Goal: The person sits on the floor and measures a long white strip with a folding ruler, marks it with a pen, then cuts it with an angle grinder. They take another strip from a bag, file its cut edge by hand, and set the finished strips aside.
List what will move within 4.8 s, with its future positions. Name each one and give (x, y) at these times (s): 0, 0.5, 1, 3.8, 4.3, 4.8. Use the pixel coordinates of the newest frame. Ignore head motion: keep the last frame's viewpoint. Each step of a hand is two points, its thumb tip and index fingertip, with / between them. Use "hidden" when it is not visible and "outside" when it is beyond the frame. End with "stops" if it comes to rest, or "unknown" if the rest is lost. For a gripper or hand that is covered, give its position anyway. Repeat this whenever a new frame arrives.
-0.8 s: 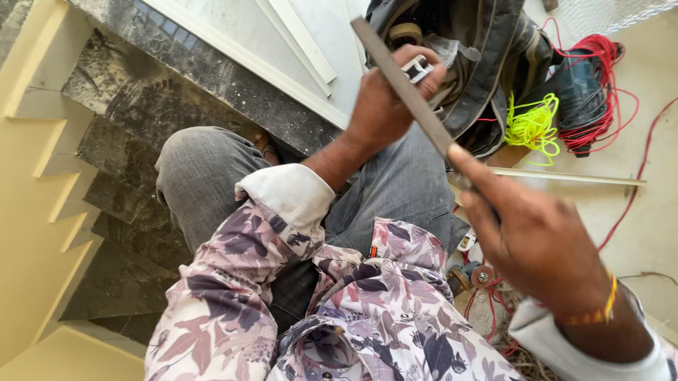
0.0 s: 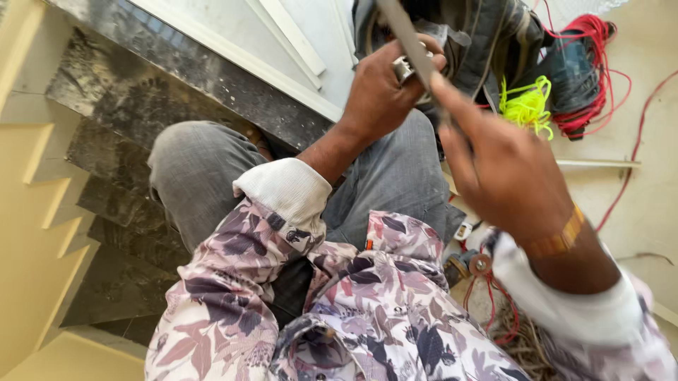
flat metal hand file: (415, 55) (406, 67) (468, 11) hidden hidden hidden
long white profile strip: (407, 67) (418, 53) (425, 64) hidden hidden hidden
right hand: (450, 146)/(443, 92) (454, 144)/(447, 93) (479, 73)/(481, 30) (455, 193)/(467, 182) (456, 208)/(465, 202) (453, 204)/(462, 199)

